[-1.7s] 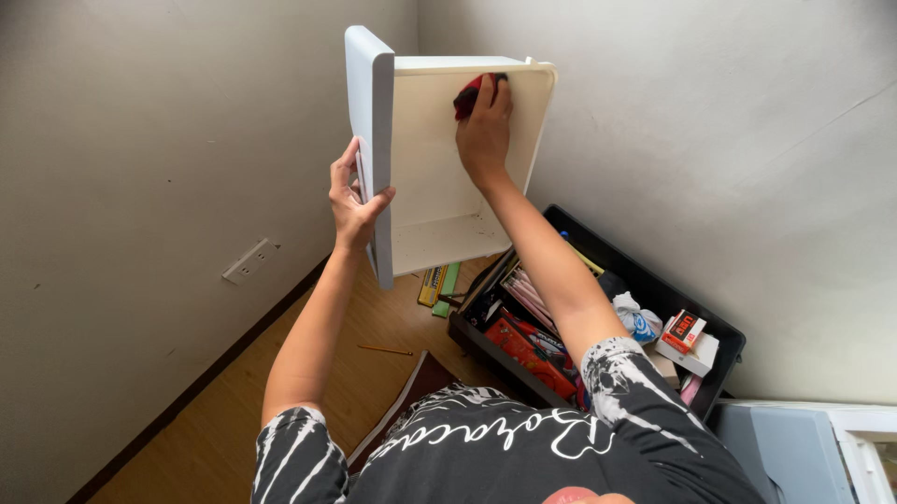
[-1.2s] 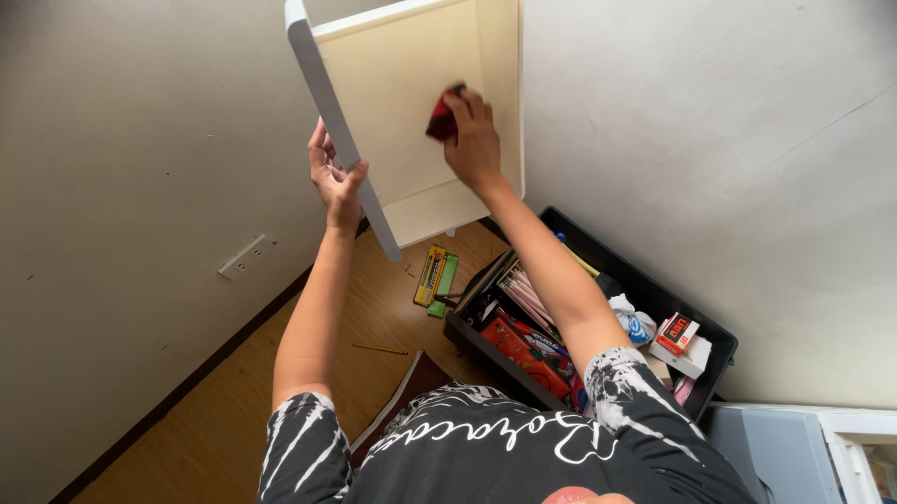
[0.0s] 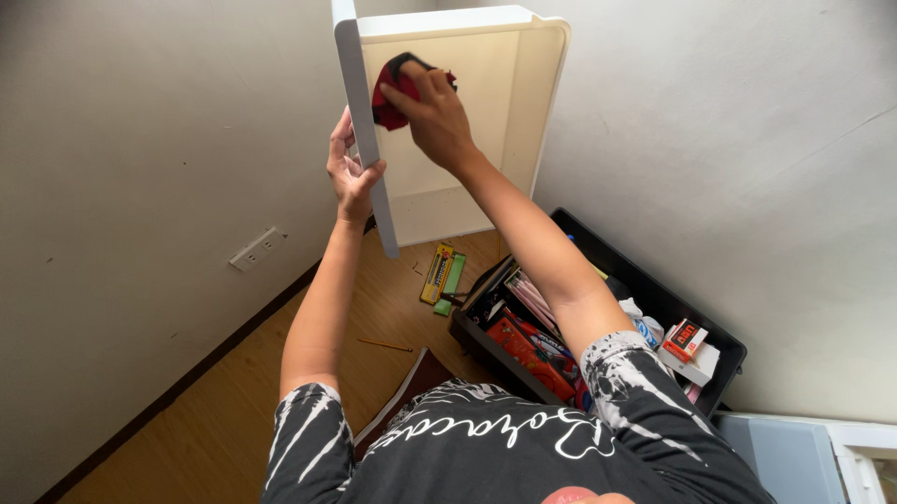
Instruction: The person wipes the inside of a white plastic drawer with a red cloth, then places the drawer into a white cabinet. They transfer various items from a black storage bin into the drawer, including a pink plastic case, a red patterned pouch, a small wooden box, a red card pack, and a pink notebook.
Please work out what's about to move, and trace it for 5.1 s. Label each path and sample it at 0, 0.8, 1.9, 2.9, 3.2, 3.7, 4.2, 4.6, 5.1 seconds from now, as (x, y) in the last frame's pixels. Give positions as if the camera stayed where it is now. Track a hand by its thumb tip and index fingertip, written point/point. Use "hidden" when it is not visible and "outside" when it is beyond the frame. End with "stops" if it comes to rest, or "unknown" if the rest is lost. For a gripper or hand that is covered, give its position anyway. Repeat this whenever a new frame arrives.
white plastic drawer with pale blue front: (446, 129) (446, 120) (449, 113) (431, 120) (436, 115) (435, 112) (455, 114) (451, 111) (442, 105)
red cloth with black trim: (402, 91) (399, 213) (415, 167) (428, 128) (440, 127) (420, 172) (395, 207) (417, 185) (424, 183)
left hand: (381, 166)/(352, 109) (386, 158)/(358, 101) (395, 156)/(364, 88) (381, 162)/(350, 93) (381, 163)/(351, 93) (384, 158)/(350, 85) (397, 163)/(368, 94) (397, 166)/(370, 96) (413, 164)/(386, 95)
right hand: (409, 109)/(386, 90) (407, 210)/(381, 207) (419, 179)/(400, 175) (444, 145)/(427, 124) (453, 141)/(438, 119) (436, 178)/(416, 169) (401, 206)/(378, 197) (430, 196)/(411, 181) (434, 189)/(424, 166)

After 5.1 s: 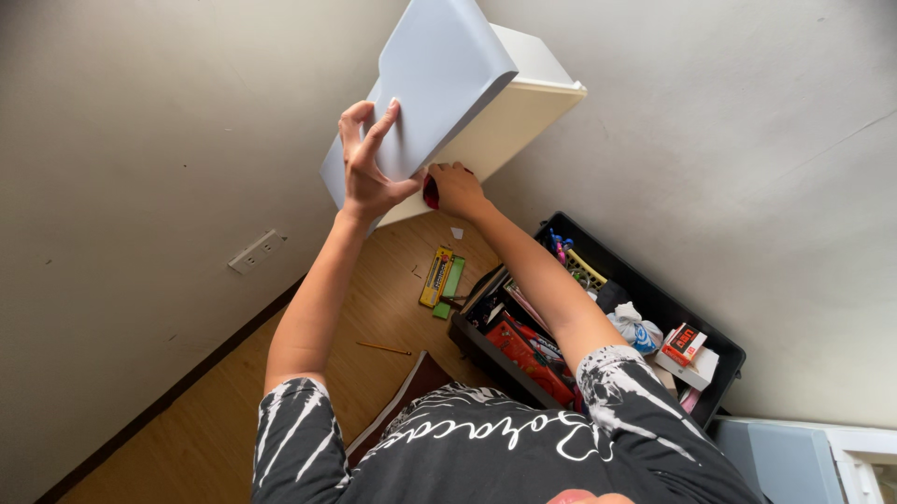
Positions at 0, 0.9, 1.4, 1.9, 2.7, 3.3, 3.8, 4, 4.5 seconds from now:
red cloth with black trim: (432, 190) (428, 162) (436, 140) (434, 157) (448, 135) (471, 120) (471, 137) (454, 162) (436, 180)
left hand: (422, 170)/(397, 103) (395, 156)/(361, 85) (399, 157)/(365, 88) (403, 154)/(370, 85) (403, 155)/(370, 87) (401, 157)/(369, 91) (411, 164)/(382, 96) (416, 163)/(390, 92) (430, 175)/(413, 110)
right hand: (441, 196)/(432, 174) (432, 174)/(411, 155) (444, 146)/(435, 135) (434, 168)/(419, 157) (446, 151)/(433, 133) (471, 140)/(461, 127) (465, 151)/(463, 143) (451, 173)/(448, 163) (434, 181)/(434, 175)

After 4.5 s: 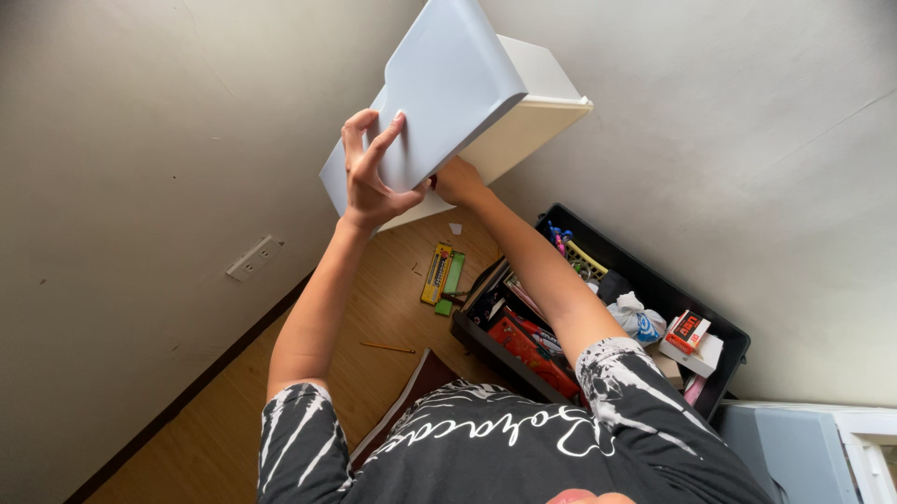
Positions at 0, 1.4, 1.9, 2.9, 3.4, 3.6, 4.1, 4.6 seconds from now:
white plastic drawer with pale blue front: (453, 115) (413, 102) (409, 105) (428, 134) (445, 120) (453, 117) (467, 126) (432, 119)
red cloth with black trim: (432, 182) (493, 238) (483, 206) (511, 107) (481, 156) (469, 167) (470, 177) (464, 207)
left hand: (423, 180)/(402, 116) (399, 167)/(366, 105) (393, 165)/(354, 103) (405, 176)/(371, 112) (418, 178)/(387, 111) (420, 174)/(385, 110) (432, 192)/(407, 132) (411, 177)/(379, 119)
right hand: (430, 183)/(430, 177) (507, 233)/(502, 224) (506, 211)/(497, 201) (482, 136)/(478, 115) (462, 175)/(456, 159) (456, 183)/(447, 167) (452, 196)/(448, 173) (464, 230)/(467, 211)

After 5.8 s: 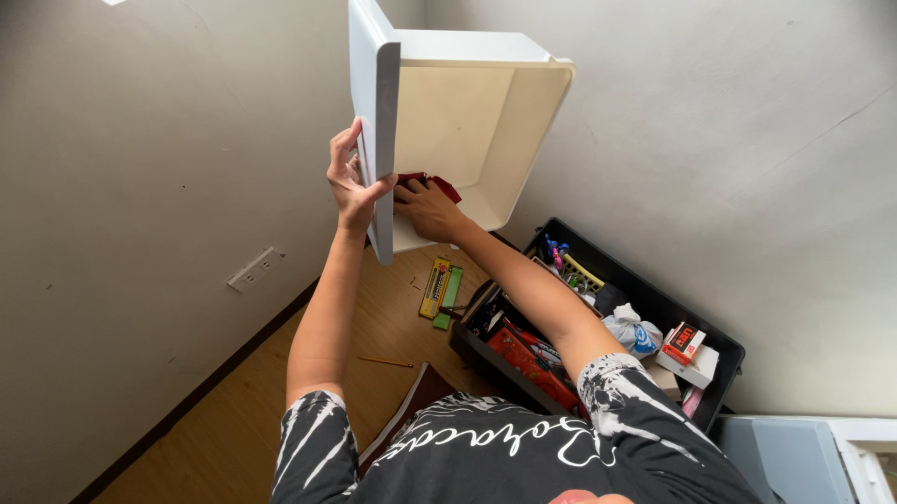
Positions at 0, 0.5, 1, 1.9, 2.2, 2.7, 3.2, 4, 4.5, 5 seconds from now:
red cloth with black trim: (428, 188) (460, 183) (479, 180) (481, 195) (459, 181) (427, 125) (414, 193) (457, 198) (423, 204) (451, 187)
right hand: (416, 215)/(387, 211) (452, 206)/(428, 200) (459, 197)/(463, 193) (472, 215)/(467, 204) (461, 196)/(451, 176) (426, 152)/(405, 120) (410, 213)/(395, 206) (449, 214)/(431, 198) (406, 227)/(385, 217) (448, 204)/(435, 186)

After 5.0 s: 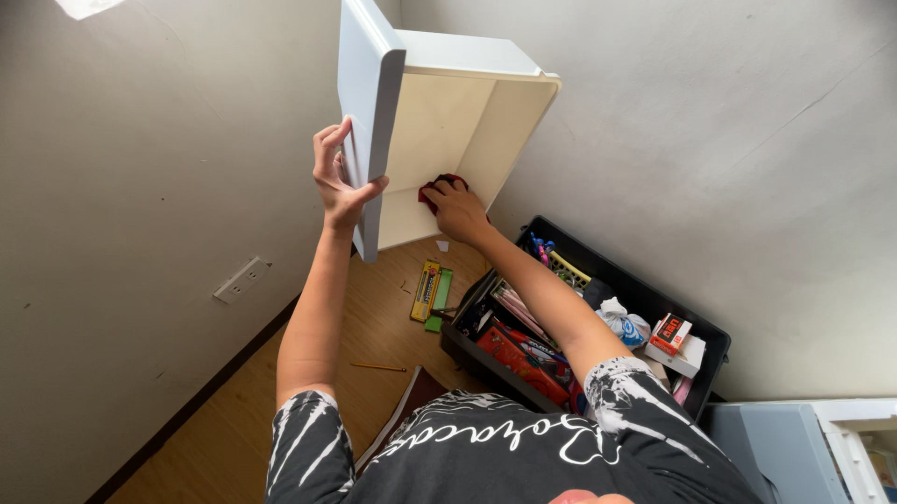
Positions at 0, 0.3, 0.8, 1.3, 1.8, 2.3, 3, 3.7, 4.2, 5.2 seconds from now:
white plastic drawer with pale blue front: (437, 133) (441, 135) (426, 120) (419, 117) (423, 126) (403, 109) (492, 144) (648, 205) (712, 265) (782, 413)
red cloth with black trim: (440, 190) (444, 186) (441, 204) (437, 181) (436, 195) (478, 241) (581, 268) (676, 345) (693, 369) (693, 369)
left hand: (383, 179)/(354, 120) (390, 182)/(360, 121) (389, 179)/(357, 119) (388, 177)/(355, 119) (394, 183)/(366, 122) (379, 164)/(324, 113) (442, 187)/(396, 169) (582, 229)/(538, 204) (651, 274)/(601, 242) (682, 303)/(647, 283)
right hand: (437, 207)/(424, 190) (441, 206)/(436, 185) (440, 228)/(433, 204) (438, 204)/(426, 182) (428, 215)/(418, 193) (493, 245)/(484, 232) (600, 271)/(589, 259) (696, 359)/(686, 340) (810, 395)/(771, 358) outside

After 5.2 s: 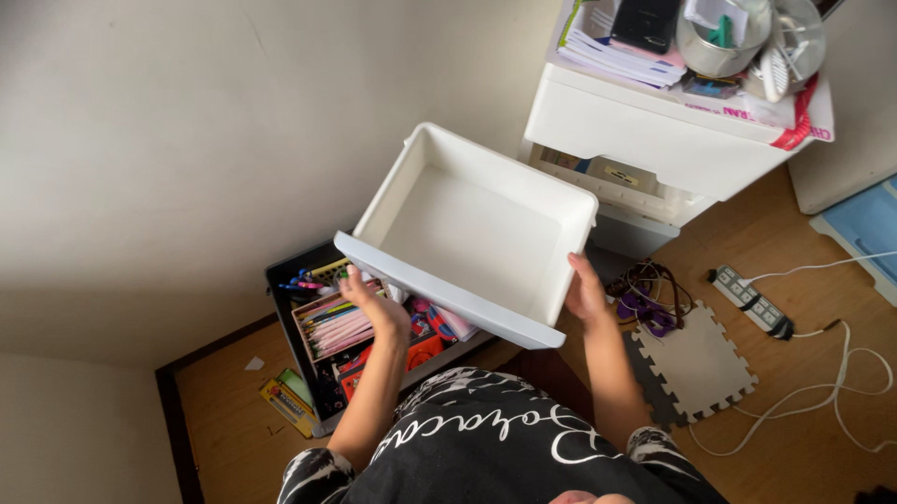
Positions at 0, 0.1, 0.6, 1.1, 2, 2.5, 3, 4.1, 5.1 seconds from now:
white plastic drawer with pale blue front: (474, 235) (493, 244) (557, 265) (596, 256) (608, 237) (602, 231) (604, 227) (595, 221) (594, 215)
left hand: (352, 268)/(343, 274) (348, 263)/(330, 263) (454, 257)/(454, 231) (504, 266)/(498, 222) (520, 224)/(523, 184) (523, 195)/(534, 160) (523, 190)/(537, 154) (484, 194)/(483, 176) (476, 293)/(458, 275)
right hand: (572, 256)/(556, 239) (594, 264)/(577, 250) (657, 256)/(633, 251) (693, 229)/(665, 226) (713, 221)/(682, 217) (709, 219)/(678, 217) (711, 214)/(682, 210) (702, 219)/(687, 220) (487, 313)/(488, 288)

